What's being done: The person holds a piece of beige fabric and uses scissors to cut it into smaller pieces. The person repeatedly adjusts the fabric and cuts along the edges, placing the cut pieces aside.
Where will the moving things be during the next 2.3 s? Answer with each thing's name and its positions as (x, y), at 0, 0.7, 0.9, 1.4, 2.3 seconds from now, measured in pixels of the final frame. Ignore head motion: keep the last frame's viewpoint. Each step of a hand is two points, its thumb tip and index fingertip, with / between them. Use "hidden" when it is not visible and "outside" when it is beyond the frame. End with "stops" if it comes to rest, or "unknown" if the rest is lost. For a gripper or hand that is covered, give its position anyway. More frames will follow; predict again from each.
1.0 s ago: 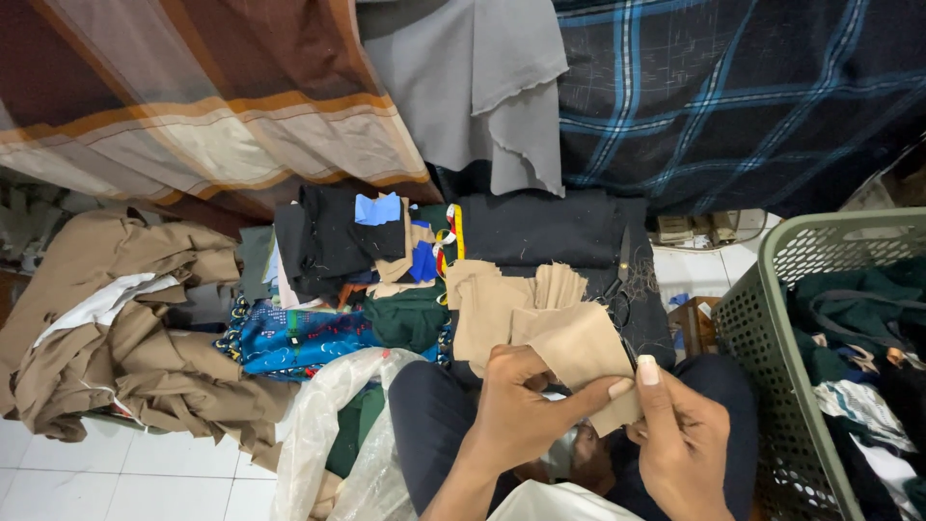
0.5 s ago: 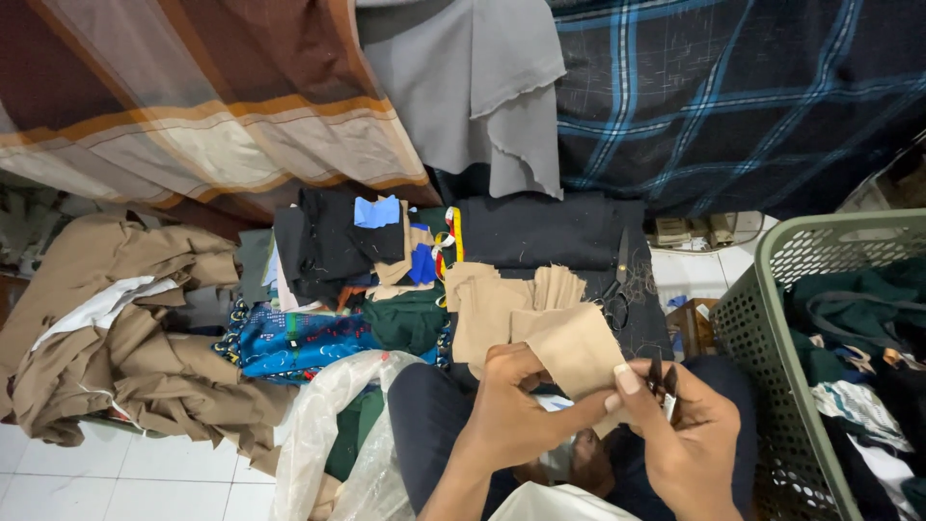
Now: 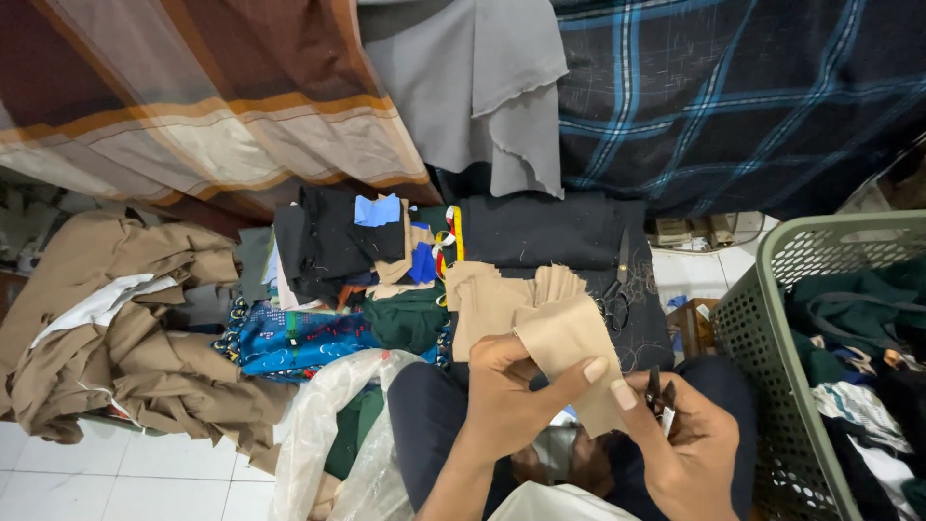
small thread snips: (661, 402) (640, 382) (638, 379) stops
right hand: (625, 385)/(614, 398) (646, 380)/(617, 353) (645, 379)/(619, 355) (644, 378)/(614, 358) (645, 374)/(625, 425)

